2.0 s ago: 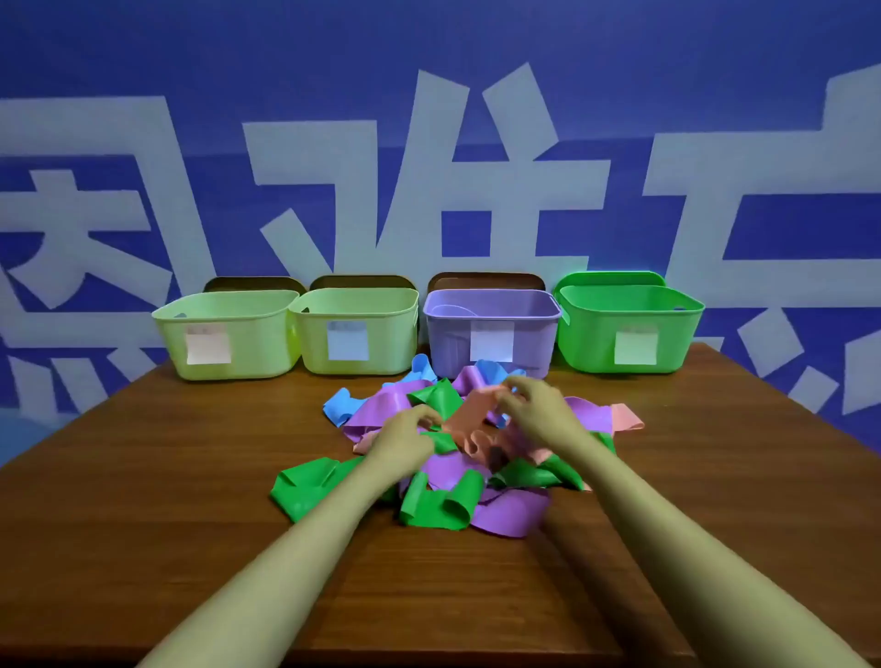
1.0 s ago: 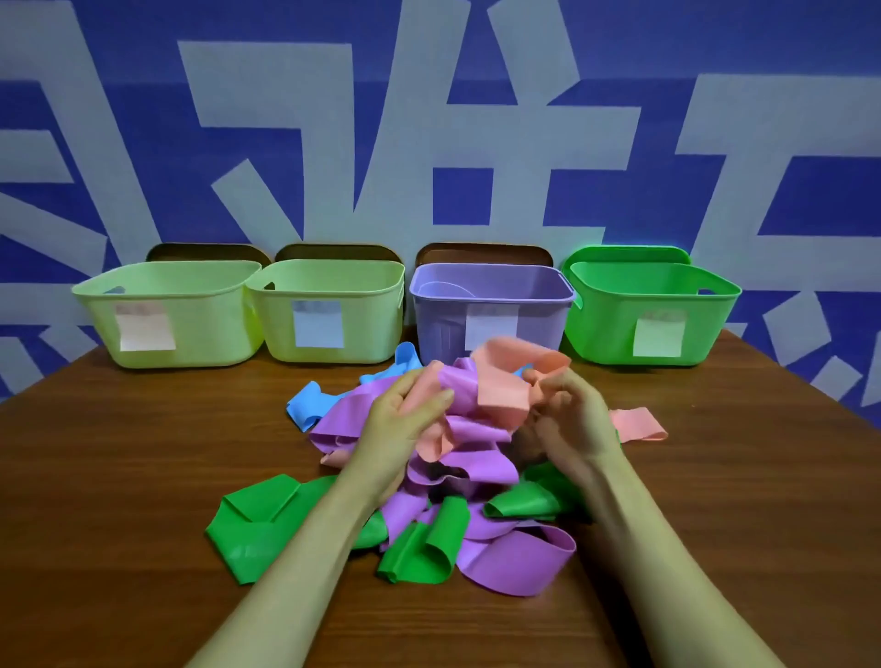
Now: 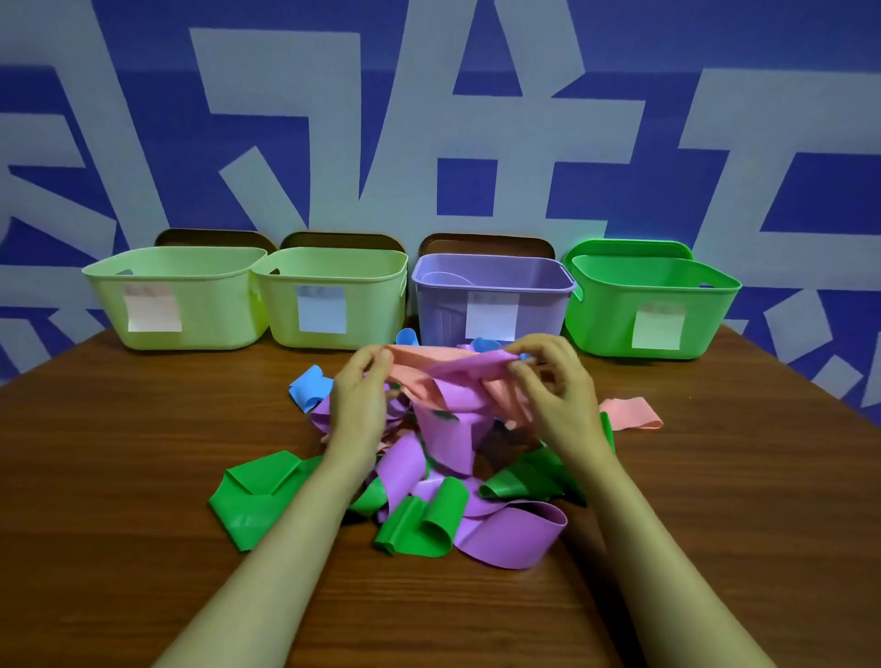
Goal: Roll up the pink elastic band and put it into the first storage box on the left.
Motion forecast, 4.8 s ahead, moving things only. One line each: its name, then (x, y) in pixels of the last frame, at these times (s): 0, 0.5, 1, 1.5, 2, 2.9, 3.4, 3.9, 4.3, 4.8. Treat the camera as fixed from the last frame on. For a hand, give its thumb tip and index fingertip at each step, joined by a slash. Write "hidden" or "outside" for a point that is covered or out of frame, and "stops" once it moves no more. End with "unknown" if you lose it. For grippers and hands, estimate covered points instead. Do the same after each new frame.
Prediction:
pink elastic band: (435, 377) (421, 376) (409, 371) (446, 373) (394, 400) (435, 387) (373, 365) (383, 353) (426, 405) (404, 391)
purple elastic band: (457, 397) (477, 397) (468, 384) (451, 405) (458, 401) (503, 400) (479, 416) (481, 384) (510, 396) (541, 375)
left hand: (386, 351)/(400, 356) (405, 350)/(404, 360) (356, 349)/(374, 356) (420, 368)/(433, 372) (388, 344)/(407, 362) (410, 357)/(418, 350) (351, 326)/(356, 323) (346, 318)/(357, 322) (380, 356)/(373, 356) (370, 344)/(374, 332)
right hand: (509, 363)/(504, 355) (539, 347)/(555, 353) (527, 356)/(534, 355) (508, 373)/(507, 372) (501, 393)/(506, 398) (555, 362)/(547, 370) (552, 392)/(552, 393) (519, 371)/(515, 363) (535, 373)/(524, 365) (534, 401)/(523, 398)

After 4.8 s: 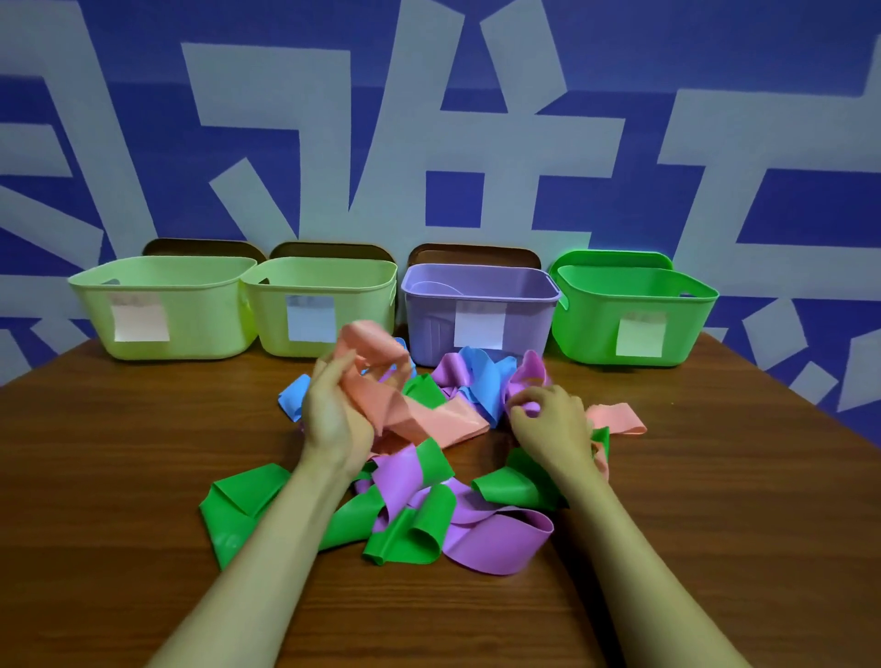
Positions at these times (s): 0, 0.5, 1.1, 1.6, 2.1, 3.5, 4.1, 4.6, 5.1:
pink elastic band: (392, 399) (429, 411) (452, 411) (466, 295) (472, 361) (505, 399) (472, 293) (476, 322) (399, 346)
purple elastic band: (527, 383) (548, 407) stops
left hand: (359, 353)/(363, 341) (440, 389)/(428, 371) (472, 373)/(454, 351) (464, 230)/(442, 219) (500, 242)/(460, 230) (418, 200)/(415, 178) (449, 323)/(439, 324) (424, 276)/(436, 221) (413, 228)/(426, 226)
right hand: (521, 408)/(510, 405) (458, 407)/(449, 379) (498, 359)/(503, 353) (506, 217)/(495, 147) (490, 206)/(489, 213) (507, 238)/(492, 246) (601, 150)/(599, 101) (558, 308)/(547, 278) (487, 283)/(487, 274)

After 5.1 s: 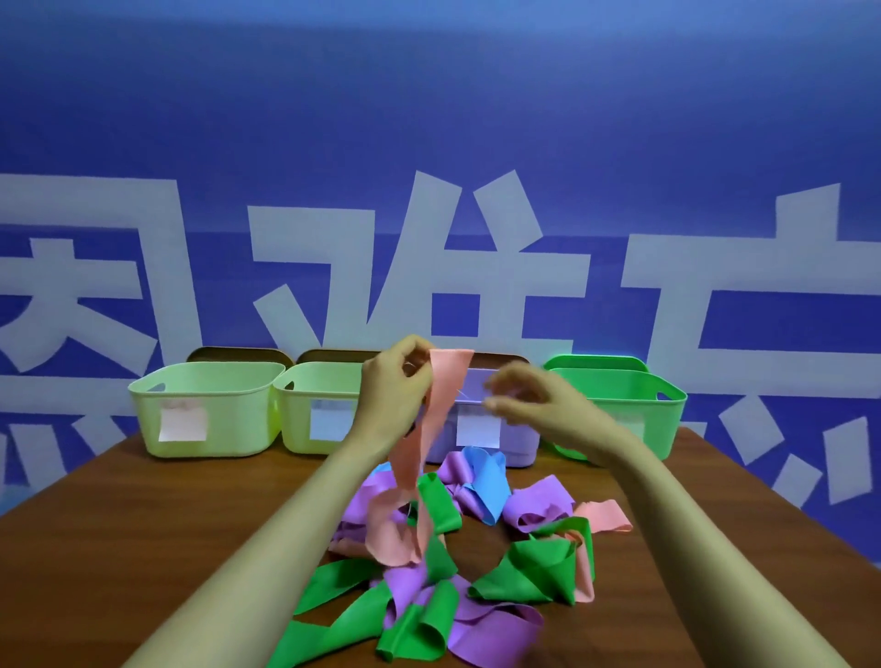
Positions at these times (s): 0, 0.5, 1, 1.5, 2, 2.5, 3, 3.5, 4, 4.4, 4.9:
pink elastic band: (413, 455) (450, 438) (474, 376) (468, 401) (468, 431) (468, 459) (467, 434) (466, 625) (456, 660) (458, 662) (455, 653)
left hand: (425, 362)/(435, 363) (460, 340)/(462, 325) (444, 471)/(449, 450) (386, 472)/(382, 470) (425, 465)/(417, 469) (493, 372)/(505, 378) (480, 468)/(476, 449) (492, 603)/(500, 592) (453, 510)/(447, 502) (450, 508)/(456, 502) (448, 493)/(452, 494)
right hand: (481, 406)/(481, 397) (480, 334)/(477, 340) (526, 281)/(524, 286) (543, 332)/(540, 335) (523, 328)/(523, 333) (491, 299)/(492, 300) (493, 326)/(492, 330) (478, 404)/(480, 408) (461, 497)/(461, 500) (462, 502)/(454, 495) (463, 501)/(453, 488)

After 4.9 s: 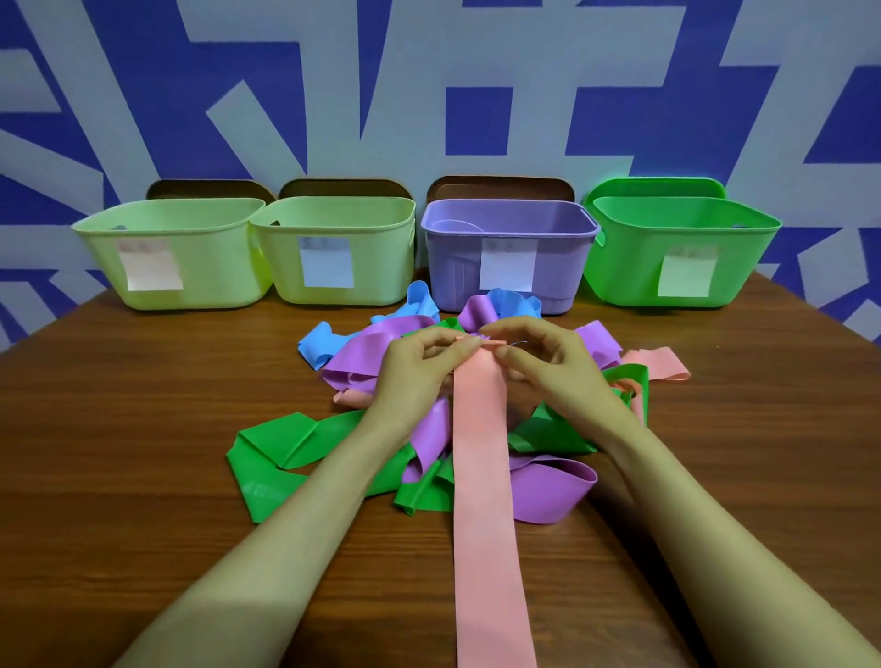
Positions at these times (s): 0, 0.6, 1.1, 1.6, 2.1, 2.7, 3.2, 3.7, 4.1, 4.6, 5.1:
pink elastic band: (485, 507) (498, 510) (492, 508) (491, 509) (493, 509) (495, 507) (490, 506) (497, 502) (493, 498) (497, 487) (495, 474)
left hand: (474, 340)/(479, 341) (484, 356)/(493, 339) (493, 363)/(492, 348) (486, 354)/(487, 355) (485, 368)/(487, 351) (483, 358)/(482, 352) (481, 365)/(467, 347) (484, 360)/(480, 354) (485, 367)/(475, 348) (491, 365)/(482, 353) (483, 366)/(476, 348)
right hand: (493, 348)/(481, 333) (498, 354)/(497, 350) (498, 353)/(501, 348) (493, 363)/(499, 355) (495, 361)/(499, 356) (487, 375)/(494, 356) (494, 357)/(495, 357) (494, 372)/(501, 358) (492, 358)/(489, 364) (497, 364)/(497, 353) (489, 367)/(486, 354)

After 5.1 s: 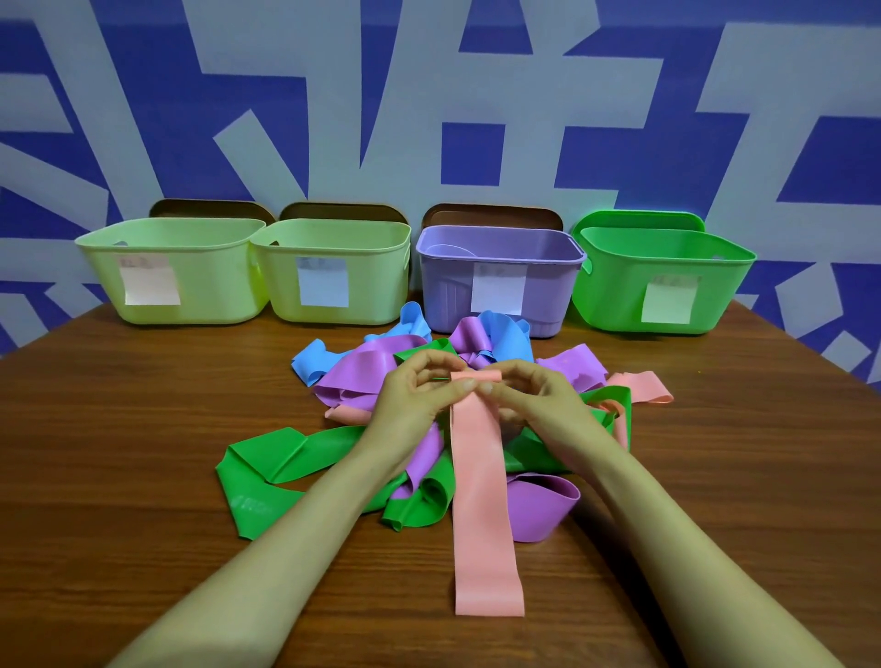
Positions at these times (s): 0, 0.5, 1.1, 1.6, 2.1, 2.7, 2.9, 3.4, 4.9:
pink elastic band: (482, 492) (477, 481) (477, 478) (478, 469) (481, 459) (483, 449) (484, 445) (478, 438) (478, 402)
right hand: (478, 385)/(475, 373) (486, 374)/(481, 371) (481, 392)/(479, 368) (486, 373)/(479, 375) (484, 390)/(485, 370) (484, 372)/(487, 375) (485, 375)/(488, 371) (481, 384)/(483, 367) (488, 368)/(487, 373)

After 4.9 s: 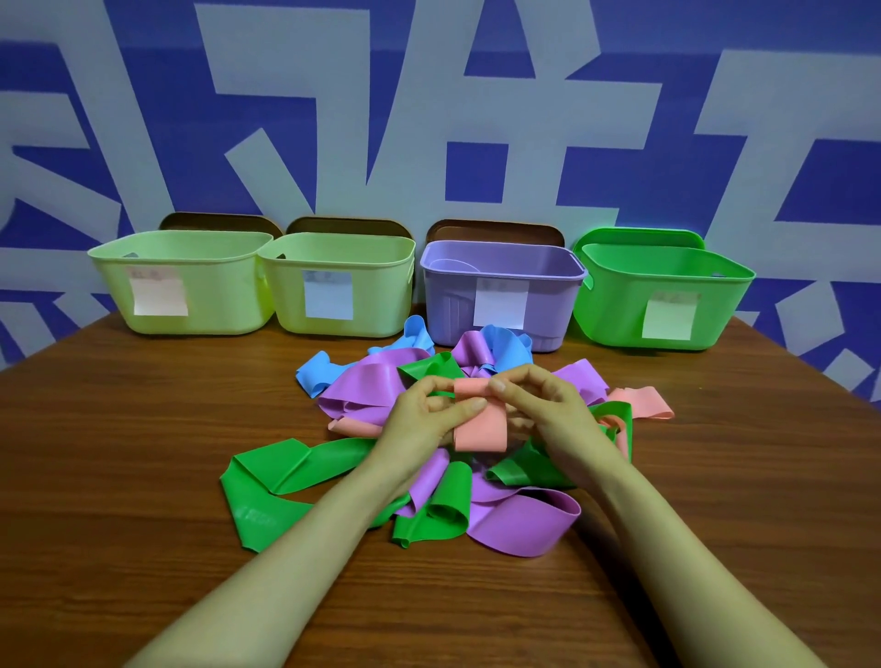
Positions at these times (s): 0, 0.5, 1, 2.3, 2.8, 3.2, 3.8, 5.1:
pink elastic band: (480, 416) (477, 413) (475, 406) (481, 391) (442, 317) (275, 160) (171, 222) (168, 298)
left hand: (482, 403)/(472, 386) (478, 389)/(467, 384) (477, 404)/(464, 380) (472, 400)/(478, 384) (435, 327)/(432, 302) (269, 163)/(274, 136) (143, 218)/(165, 217) (167, 277)/(173, 277)
right hand: (490, 382)/(490, 388) (486, 411)/(487, 385) (489, 381)/(488, 392) (489, 392)/(484, 382) (446, 316)/(446, 305) (277, 163)/(276, 155) (168, 218)/(174, 216) (186, 309)/(178, 301)

